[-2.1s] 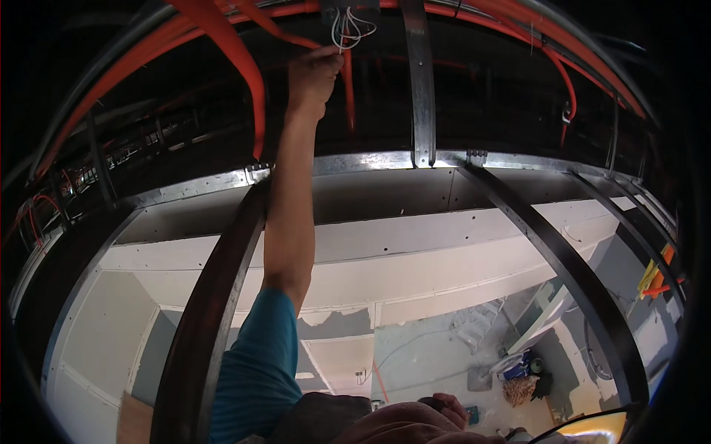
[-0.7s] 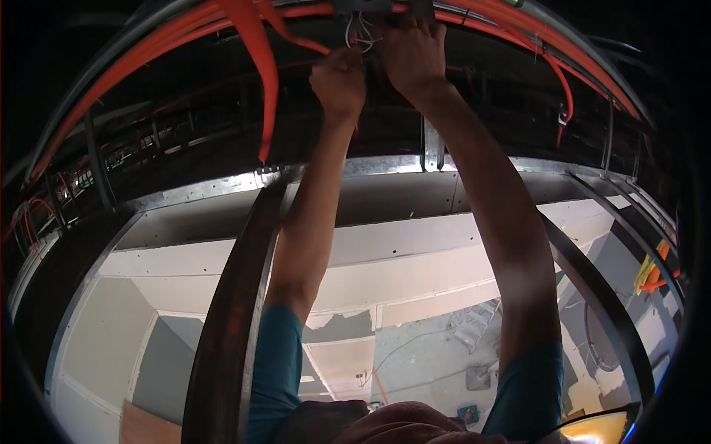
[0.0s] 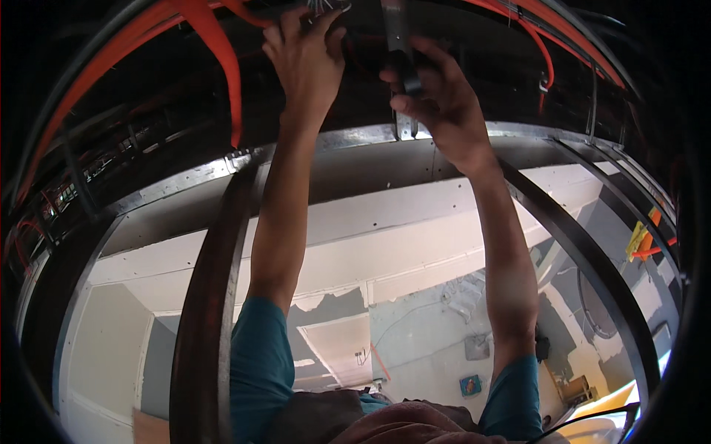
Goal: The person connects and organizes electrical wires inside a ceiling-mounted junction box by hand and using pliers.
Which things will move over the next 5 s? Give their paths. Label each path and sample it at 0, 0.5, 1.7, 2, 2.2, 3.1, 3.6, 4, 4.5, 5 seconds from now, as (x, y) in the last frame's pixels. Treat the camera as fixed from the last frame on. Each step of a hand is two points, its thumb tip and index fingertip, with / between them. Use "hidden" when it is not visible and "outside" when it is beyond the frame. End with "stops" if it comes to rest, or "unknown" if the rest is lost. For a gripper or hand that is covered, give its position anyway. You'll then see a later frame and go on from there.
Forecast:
black electrical tape roll: (407, 73) (435, 161) (421, 302) (423, 307) (420, 310) (456, 342) (479, 323) (484, 307) (442, 337) (431, 357)
strip of black electrical tape: hidden hidden hidden hidden hidden (405, 295) (423, 316) (439, 326) hidden hidden
bunch of white wires: (325, 6) hidden hidden hidden hidden hidden hidden hidden hidden (328, 21)
left hand: (339, 29)/(339, 16) (426, 156)/(421, 142) (402, 279)/(404, 265) (413, 305)/(414, 294) (409, 299)/(409, 295) (364, 245)/(365, 251) (363, 295)/(379, 303) (380, 328)/(401, 340) (433, 342)/(449, 325) (429, 365)/(433, 358)
right hand: (396, 101)/(413, 47) (424, 192)/(443, 133) (420, 302)/(418, 294) (417, 309)/(417, 299) (415, 315)/(416, 300) (448, 339)/(448, 328) (475, 325)/(473, 325) (484, 312)/(483, 312) (440, 345)/(445, 342) (432, 367)/(430, 367)

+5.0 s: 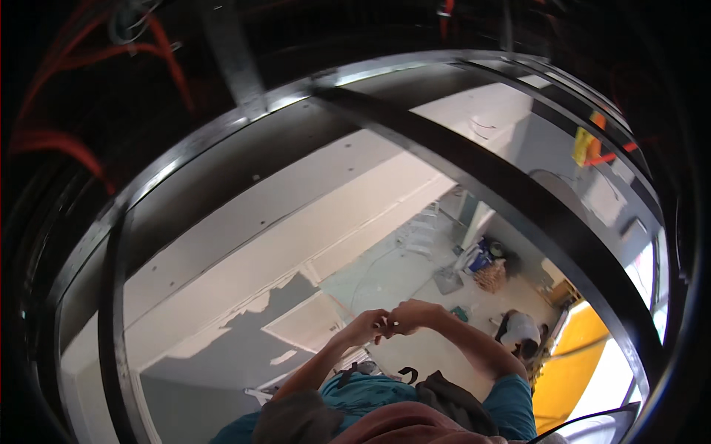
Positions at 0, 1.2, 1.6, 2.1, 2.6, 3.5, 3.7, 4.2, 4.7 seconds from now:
black electrical tape roll: (391, 323) (408, 357) (413, 357) (430, 340) hidden hidden hidden hidden hidden
strip of black electrical tape: hidden hidden hidden (387, 326) (363, 324) (272, 289) (220, 214) (193, 101) (236, 103)
left hand: (392, 332)/(394, 323) (402, 357)/(396, 354) (406, 357)/(402, 356) (385, 330)/(391, 326) (359, 331)/(367, 319) (277, 256)/(267, 222) (220, 185)/(177, 112) (178, 61)/(160, 6) (151, 33)/(152, 3)
right hand: (395, 334)/(394, 332) (406, 358)/(409, 358) (414, 356)/(415, 358) (428, 348)/(427, 337) (531, 215)/(513, 177) (462, 246)/(501, 202) (213, 151)/(238, 86) (149, 26)/(154, 31) (173, 20)/(185, 22)

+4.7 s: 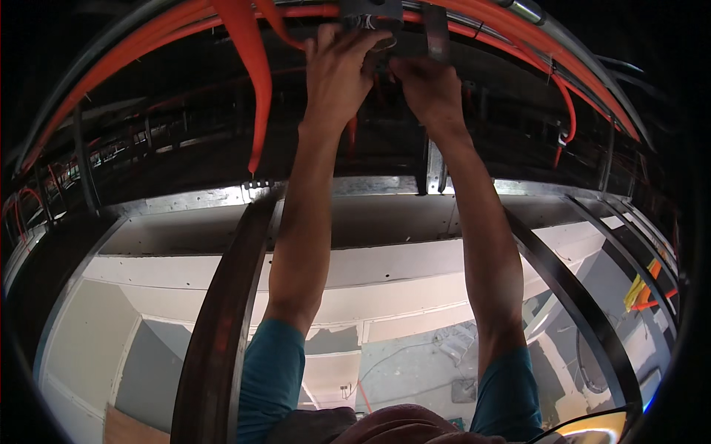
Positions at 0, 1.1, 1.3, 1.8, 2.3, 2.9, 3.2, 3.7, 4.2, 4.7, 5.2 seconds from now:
strip of black electrical tape: (420, 166) (392, 148) (391, 147) (393, 145) (390, 155) hidden hidden hidden (386, 70) (384, 116) (383, 65)
left hand: (372, 59)/(388, 34) (364, 59)/(377, 43) (363, 58)/(377, 43) (373, 58)/(384, 46) (378, 61)/(379, 50) (367, 64)/(387, 42) (372, 55)/(378, 32) (378, 61)/(379, 55) (391, 122)/(409, 119) (360, 56)/(374, 34) (376, 61)/(385, 45)
right hand: (396, 61)/(399, 68) (379, 53)/(387, 55) (378, 50)/(385, 58) (385, 62)/(389, 61) (383, 67)/(387, 71) (378, 51)/(382, 52) (377, 47)/(390, 45) (392, 69)/(394, 69) (409, 65)/(384, 70) (377, 58)/(379, 62) (384, 62)/(385, 60)

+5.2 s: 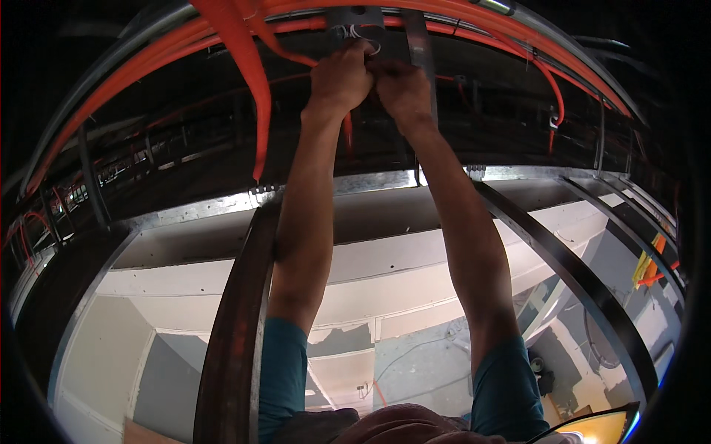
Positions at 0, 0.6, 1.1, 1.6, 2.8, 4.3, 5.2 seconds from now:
strip of black electrical tape: (372, 69) (368, 63) (370, 52) (384, 71) (373, 71) (384, 117) (369, 58)
left hand: (365, 66)/(372, 50) (361, 64)/(369, 44) (372, 55)/(368, 42) (408, 113)/(415, 103) (357, 63)/(370, 38) (363, 73)/(363, 40) (369, 57)/(365, 41)
right hand: (372, 66)/(374, 64) (369, 56)/(374, 56) (371, 53)/(377, 52) (425, 63)/(385, 64) (379, 68)/(379, 66) (367, 64)/(372, 66) (367, 54)/(371, 57)

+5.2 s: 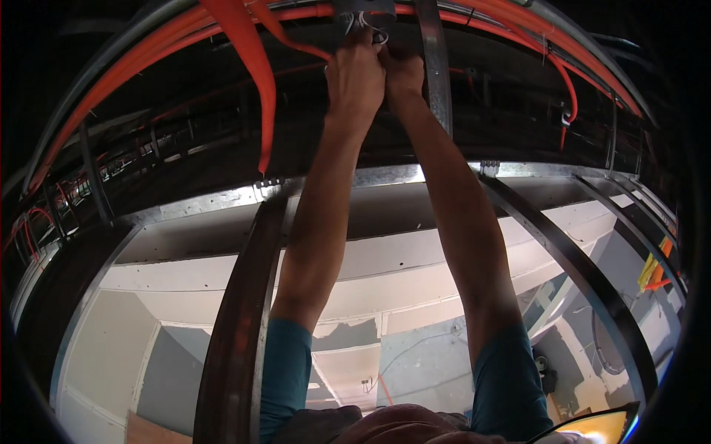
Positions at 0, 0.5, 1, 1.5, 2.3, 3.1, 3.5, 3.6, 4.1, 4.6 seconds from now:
strip of black electrical tape: (380, 47) (385, 53) (379, 55) (377, 57) (381, 57) (386, 62) (389, 59) (391, 67) stops
left hand: (380, 46)/(376, 29) (381, 49)/(380, 39) (361, 69)/(368, 49) (377, 66)/(379, 42) (373, 69)/(389, 36) (386, 51)/(382, 44) (407, 109)/(419, 104) (413, 119)/(425, 111) (374, 63)/(379, 39) (374, 57)/(380, 38)
right hand: (378, 43)/(382, 46) (402, 46)/(377, 58) (381, 53)/(378, 61) (386, 55)/(386, 58) (380, 48)/(387, 46) (399, 59)/(392, 64) (398, 48)/(386, 51) (391, 46)/(384, 51) (384, 50)/(387, 50) (395, 69)/(396, 66)

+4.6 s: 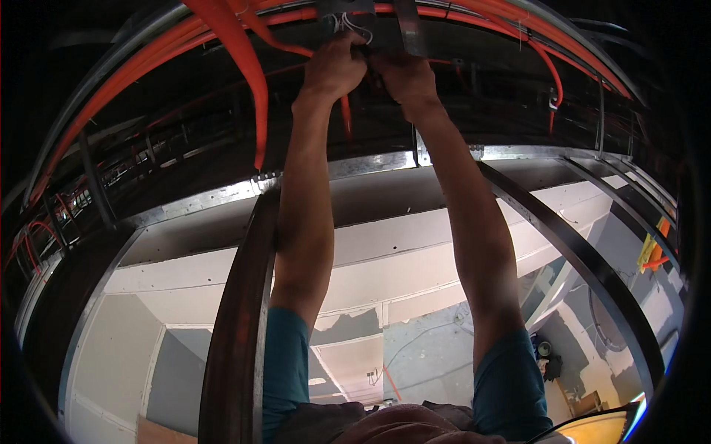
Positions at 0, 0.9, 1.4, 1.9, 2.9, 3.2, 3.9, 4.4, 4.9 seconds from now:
strip of black electrical tape: (370, 62) (367, 44) (370, 47) (361, 54) (370, 56) (368, 59) (365, 57) (359, 56) (365, 58)
left hand: (357, 54)/(362, 36) (358, 45)/(351, 23) (364, 42)/(350, 15) (346, 81)/(355, 51) (369, 77)/(373, 72) (366, 99)/(372, 85) (350, 54)/(363, 40) (350, 62)/(363, 43) (359, 44)/(362, 34)
right hand: (376, 64)/(378, 61) (362, 40)/(379, 35) (374, 47)/(379, 48) (364, 48)/(362, 49) (387, 63)/(377, 61) (374, 43)/(369, 49) (368, 65)/(367, 73) (358, 55)/(363, 56) (357, 45)/(372, 43)

